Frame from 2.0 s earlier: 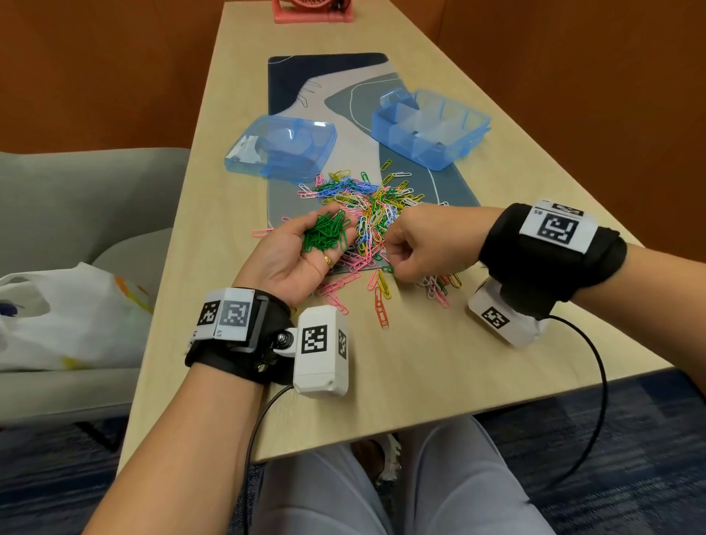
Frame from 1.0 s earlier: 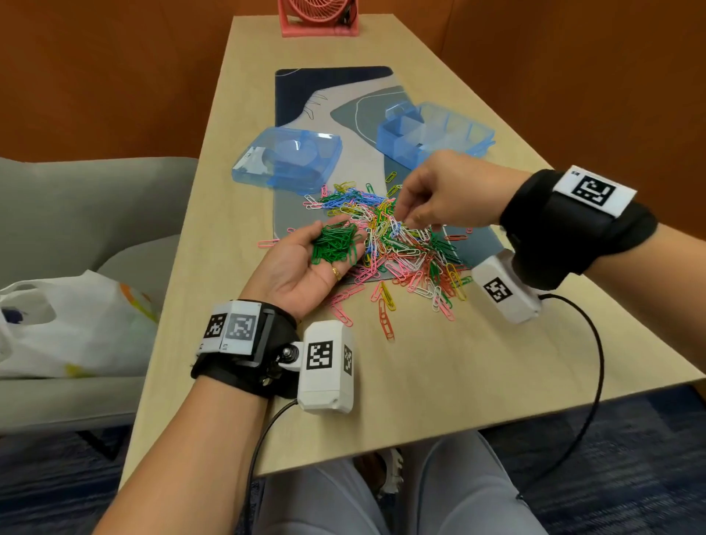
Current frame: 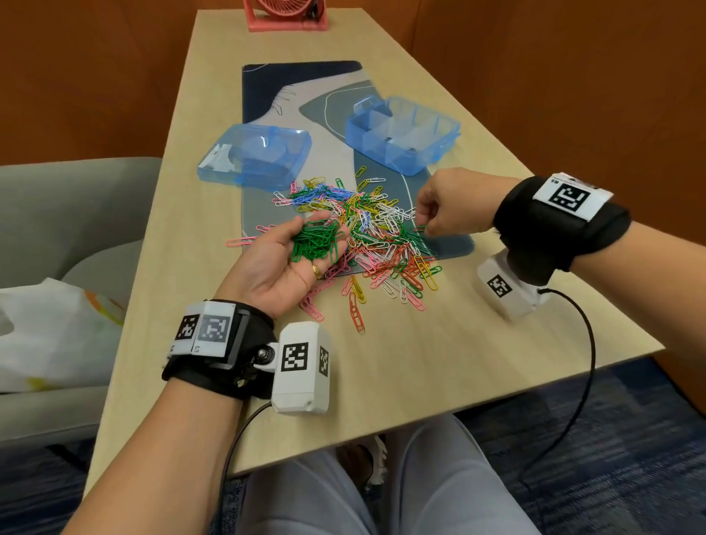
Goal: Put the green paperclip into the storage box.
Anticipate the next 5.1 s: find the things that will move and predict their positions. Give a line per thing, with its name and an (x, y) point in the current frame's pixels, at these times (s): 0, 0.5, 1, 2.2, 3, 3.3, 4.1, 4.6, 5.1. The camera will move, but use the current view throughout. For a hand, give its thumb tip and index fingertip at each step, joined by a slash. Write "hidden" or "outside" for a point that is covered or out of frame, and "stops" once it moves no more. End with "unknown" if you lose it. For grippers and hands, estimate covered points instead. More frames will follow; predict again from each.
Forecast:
bunch of green paperclips: (314, 242) (345, 237) (358, 236) (355, 236) (347, 236) (349, 237) (342, 235) (341, 236) (346, 241)
left hand: (304, 218)/(333, 217) (334, 214)/(364, 215) (347, 216)/(374, 214) (342, 212)/(375, 212) (336, 218)/(361, 214) (336, 217)/(366, 216) (329, 215)/(357, 211) (328, 216)/(357, 214) (336, 218)/(364, 216)
right hand: (427, 227)/(421, 227) (418, 234)/(421, 238) (421, 225)/(418, 220) (363, 213)/(355, 206) (399, 230)/(398, 222) (371, 215)/(361, 209) (404, 240)/(404, 236) (410, 259)/(410, 260) (351, 218)/(342, 218)

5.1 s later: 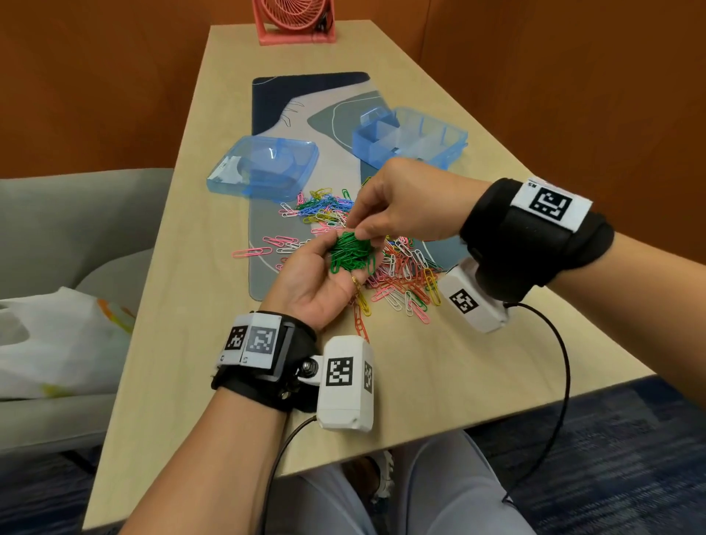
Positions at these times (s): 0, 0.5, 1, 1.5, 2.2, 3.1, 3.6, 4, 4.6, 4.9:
right hand: (355, 231)/(347, 230) (416, 294)/(410, 292) (418, 298)/(418, 297) (412, 308)/(406, 302) (439, 257)/(426, 259) (443, 288)/(443, 289) (444, 275)/(445, 276) (369, 237)/(362, 232) (428, 269)/(442, 266) (436, 266)/(434, 264)

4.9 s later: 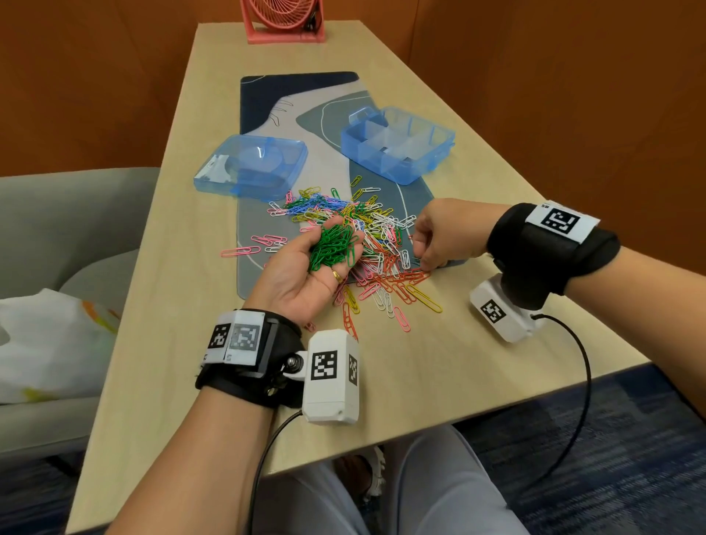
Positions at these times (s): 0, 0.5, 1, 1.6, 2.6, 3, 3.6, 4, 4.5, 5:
bunch of green paperclips: (332, 247) (332, 247) (332, 247) (330, 246) (318, 242) (302, 238) stops
left hand: (320, 227)/(345, 221) (322, 229)/(346, 223) (322, 228)/(347, 222) (321, 227)/(343, 221) (311, 223)/(329, 214) (295, 220)/(313, 212) stops
right hand: (424, 264)/(422, 262) (399, 233)/(406, 235) (406, 230)/(408, 235) (397, 247)/(405, 242) (367, 188)/(360, 191) (360, 211)/(357, 208) (368, 210)/(369, 214) (371, 201)/(357, 199) (376, 210)/(364, 205) (333, 199)/(319, 200)

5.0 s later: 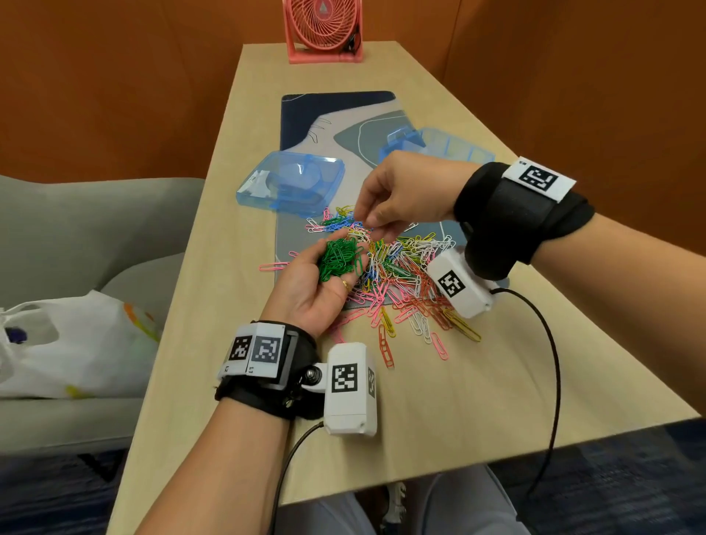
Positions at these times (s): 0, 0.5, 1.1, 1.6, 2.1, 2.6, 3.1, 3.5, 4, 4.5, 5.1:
right hand: (374, 220)/(360, 220) (397, 245)/(380, 240) (396, 235)/(392, 235) (386, 256)/(381, 248) (366, 227)/(349, 226) (396, 269)/(401, 265) (401, 255)/(396, 248) (379, 225)/(370, 221) (406, 226)/(398, 231) (396, 237)/(399, 237) (396, 223)/(397, 220)

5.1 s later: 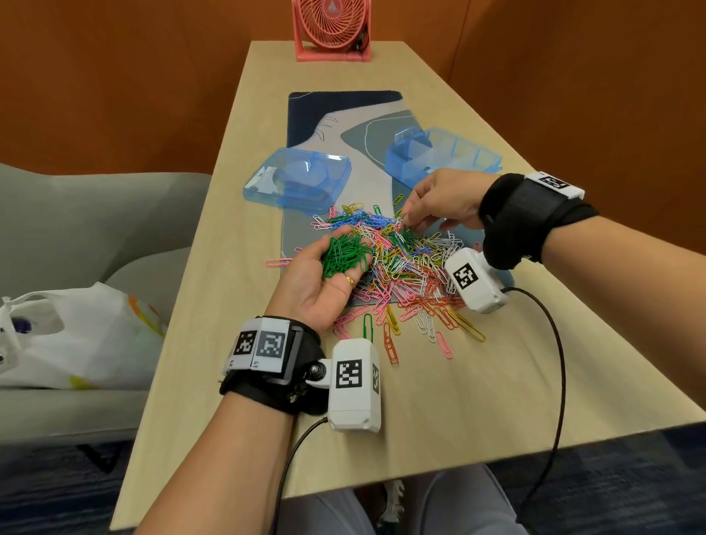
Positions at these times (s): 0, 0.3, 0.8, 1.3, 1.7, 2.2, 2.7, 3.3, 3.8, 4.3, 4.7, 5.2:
right hand: (403, 221)/(403, 218) (386, 206)/(384, 201) (367, 292)/(362, 288) (375, 329)/(372, 324) (353, 257)/(344, 251) (402, 228)/(396, 229) (405, 221)/(403, 225) (401, 238)/(410, 236) (397, 218)/(388, 215) (366, 216)/(357, 211) (398, 259)/(396, 249) (402, 259)/(395, 249)

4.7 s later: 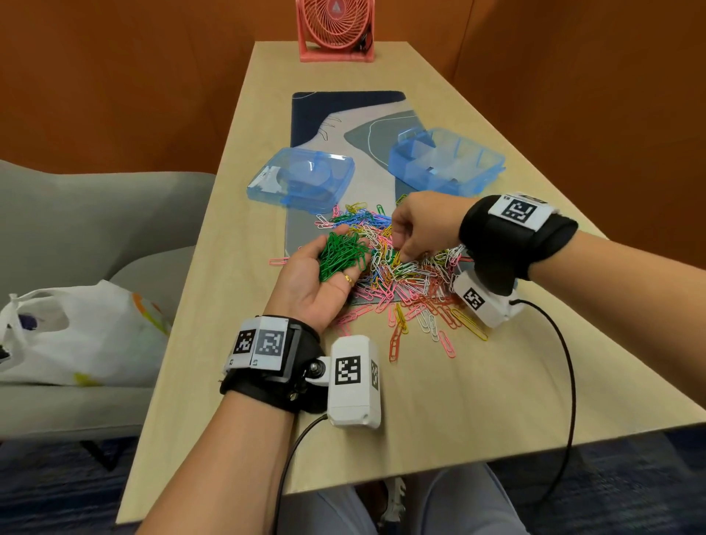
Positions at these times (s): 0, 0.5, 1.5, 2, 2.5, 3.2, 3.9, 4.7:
right hand: (401, 258)/(400, 249) (405, 258)/(398, 248) (399, 242)/(399, 234) (402, 260)/(406, 254) (406, 256)/(408, 257) (403, 221)/(402, 224) (353, 228)/(344, 232) (407, 257)/(412, 259)

